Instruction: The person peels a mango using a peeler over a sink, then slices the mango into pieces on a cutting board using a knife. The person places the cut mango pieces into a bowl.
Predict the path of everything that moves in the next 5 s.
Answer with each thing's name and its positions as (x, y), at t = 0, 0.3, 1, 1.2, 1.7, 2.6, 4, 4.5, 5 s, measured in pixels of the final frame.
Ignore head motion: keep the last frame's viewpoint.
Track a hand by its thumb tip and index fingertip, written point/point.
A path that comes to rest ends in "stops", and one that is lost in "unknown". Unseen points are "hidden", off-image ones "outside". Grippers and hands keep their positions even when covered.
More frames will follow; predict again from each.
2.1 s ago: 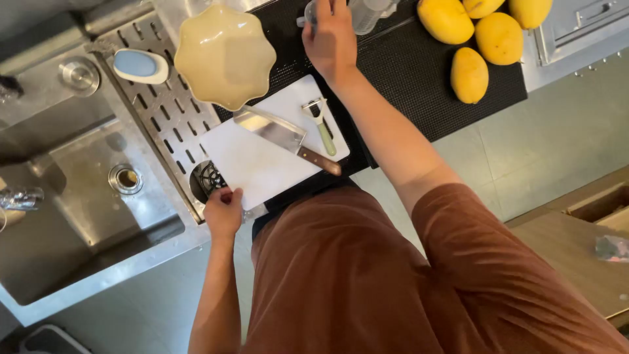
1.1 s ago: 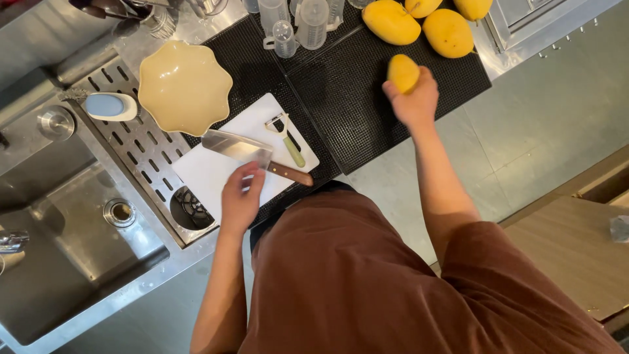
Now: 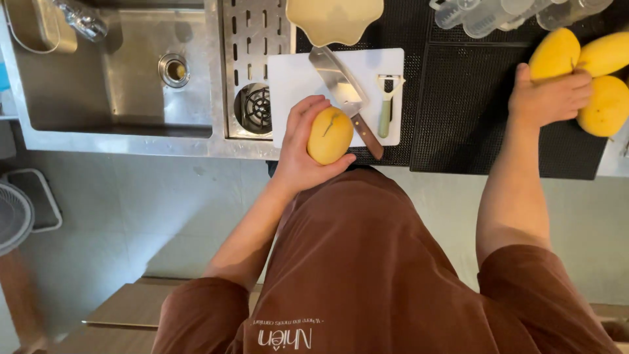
yellow mango: (330, 136) (318, 131) (283, 137) (250, 155) (62, 170) (25, 236) (96, 102) (76, 110) (113, 104)
yellow mango: (553, 55) (550, 54) (448, 89) stops
left hand: (354, 157)/(329, 104) (340, 149)/(319, 101) (309, 164)/(287, 98) (277, 173)/(250, 109) (133, 168)/(71, 140) (18, 242)/(49, 199) (78, 78)/(118, 65) (57, 93)/(93, 75) (96, 81)/(139, 74)
right hand: (521, 64)/(573, 75) (523, 60)/(585, 62) (330, 133)/(336, 100) (278, 135)/(275, 125) (118, 98)/(120, 110) outside unknown

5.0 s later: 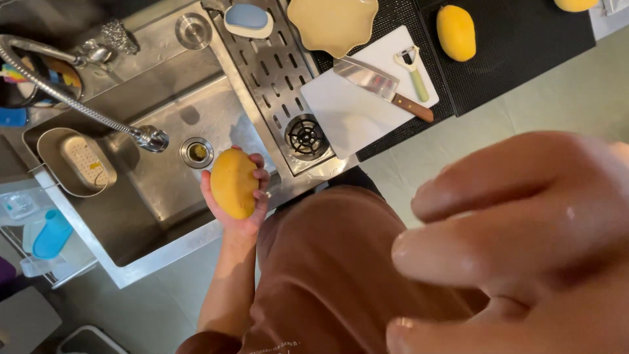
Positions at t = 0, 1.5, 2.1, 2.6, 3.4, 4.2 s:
yellow mango: (234, 183) (170, 217) (115, 213) (58, 219) (52, 227) (55, 226)
peeler with green handle: (413, 71) (153, 195) (112, 206) (104, 205) (35, 196) (80, 209)
left hand: (203, 174)/(233, 149) (169, 212)/(163, 192) (86, 209)/(113, 198) (9, 238)/(47, 207) (9, 240)/(43, 209) (12, 238)/(32, 208)
right hand: (479, 190)/(428, 148) (180, 235)/(150, 184) (123, 218)/(119, 190) (105, 221)/(115, 190) (73, 238)/(38, 187) (88, 221)/(95, 193)

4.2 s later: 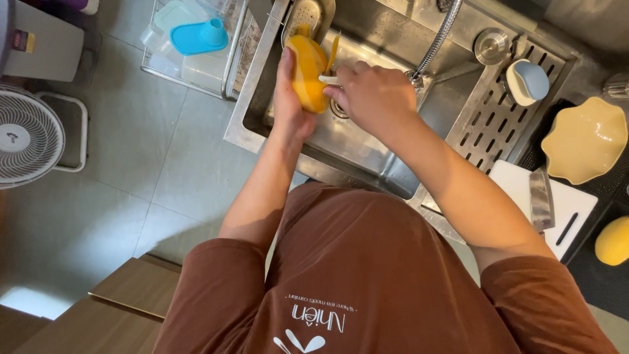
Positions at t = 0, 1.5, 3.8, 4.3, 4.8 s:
yellow mango: (309, 73) (281, 20) (303, 126) (302, 131) (335, 163)
peeler with green handle: (330, 80) (316, 69) hidden hidden outside
round steel colander: hidden hidden outside (542, 24) (531, 121)
left hand: (286, 50)/(308, 42) outside (283, 102)/(307, 111) (284, 107)/(307, 116) (319, 136)/(358, 149)
right hand: (327, 94)/(347, 79) (331, 86)/(326, 79) outside unknown

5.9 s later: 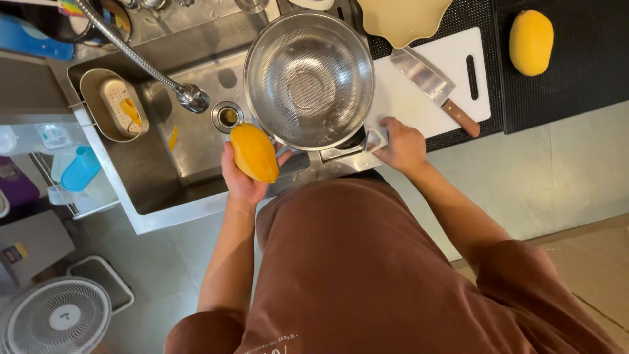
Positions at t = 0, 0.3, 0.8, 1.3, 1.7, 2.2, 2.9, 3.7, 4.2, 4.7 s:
yellow mango: (254, 152) (276, 155) (288, 154) (294, 101) (247, 84) (299, 101) (316, 107) (270, 76) (313, 97) (322, 94)
peeler with green handle: (374, 141) (376, 137) (383, 111) (318, 90) (326, 112) (343, 76) (329, 74) (335, 110) (321, 66) (327, 66)
left hand: (227, 141)/(253, 129) (250, 143)/(272, 137) (259, 156)/(275, 137) (275, 89)/(279, 83) (218, 96)/(224, 79) (270, 94)/(297, 77) (303, 90)/(314, 85) (243, 70)/(258, 57) (311, 79)/(312, 80) (310, 73)/(316, 76)
right hand: (372, 148)/(384, 124) (369, 145)/(392, 129) (383, 133)/(372, 100) (332, 131)/(324, 74) (329, 118)/(346, 106) (339, 113)/(332, 80) (337, 115)/(352, 70) (358, 108)/(358, 109) (341, 66)/(345, 62) (344, 88)/(348, 63)

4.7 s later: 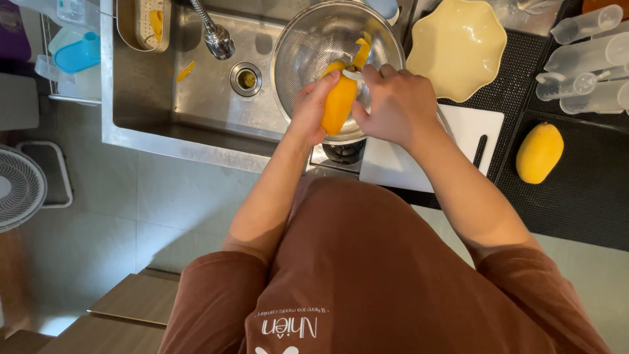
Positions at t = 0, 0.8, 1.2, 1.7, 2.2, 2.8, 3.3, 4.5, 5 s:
yellow mango: (337, 98) (307, 52) (332, 92) (333, 100) (335, 108) (335, 99) (329, 84) (331, 91) (310, 54)
peeler with green handle: (354, 76) (348, 116) (375, 76) (358, 90) (360, 81) (362, 75) (351, 91) (348, 82) (334, 123)
left hand: (336, 73)/(340, 80) (285, 31)/(308, 33) (316, 67)/(346, 71) (336, 85)/(345, 88) (346, 95)/(345, 96) (344, 84)/(347, 90) (333, 61)/(335, 70) (331, 64)/(335, 72) (288, 32)/(307, 34)
right hand: (358, 103)/(374, 83) (369, 130)/(367, 127) (351, 124)/(374, 64) (342, 126)/(370, 89) (344, 128)/(370, 83) (345, 128)/(371, 79) (346, 102)/(371, 98) (340, 121)/(364, 78) (363, 136)/(350, 124)

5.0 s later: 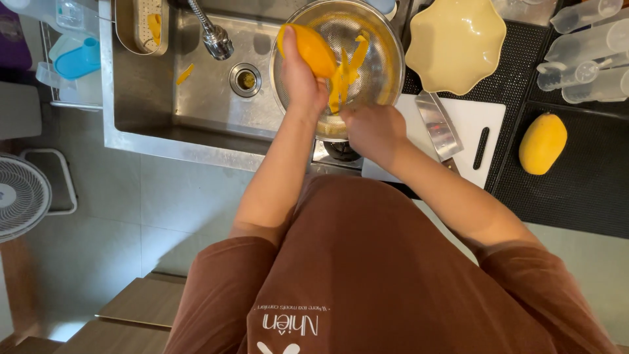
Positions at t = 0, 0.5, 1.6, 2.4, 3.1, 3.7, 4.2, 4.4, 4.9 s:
yellow mango: (309, 51) (328, 87) (325, 71) (335, 92) (320, 72) (335, 85) (314, 64) (314, 63) (319, 75)
peeler with green handle: (335, 120) (371, 64) (352, 83) (354, 61) (342, 91) (353, 64) (336, 101) (341, 99) (362, 87)
left hand: (287, 30)/(305, 32) (316, 68)/(337, 70) (313, 51)/(326, 58) (331, 72)/(339, 72) (308, 47)/(316, 59) (334, 60)/(337, 63) (294, 41)/(305, 52) (291, 39)/(307, 46) (291, 48)/(330, 50)
right hand: (364, 132)/(351, 120) (347, 120)/(369, 54) (339, 112)/(367, 81) (347, 123)/(362, 54) (364, 104)/(361, 93) (343, 121)/(365, 55) (333, 106)/(355, 109) (342, 105)/(355, 98) (357, 102)/(358, 78)

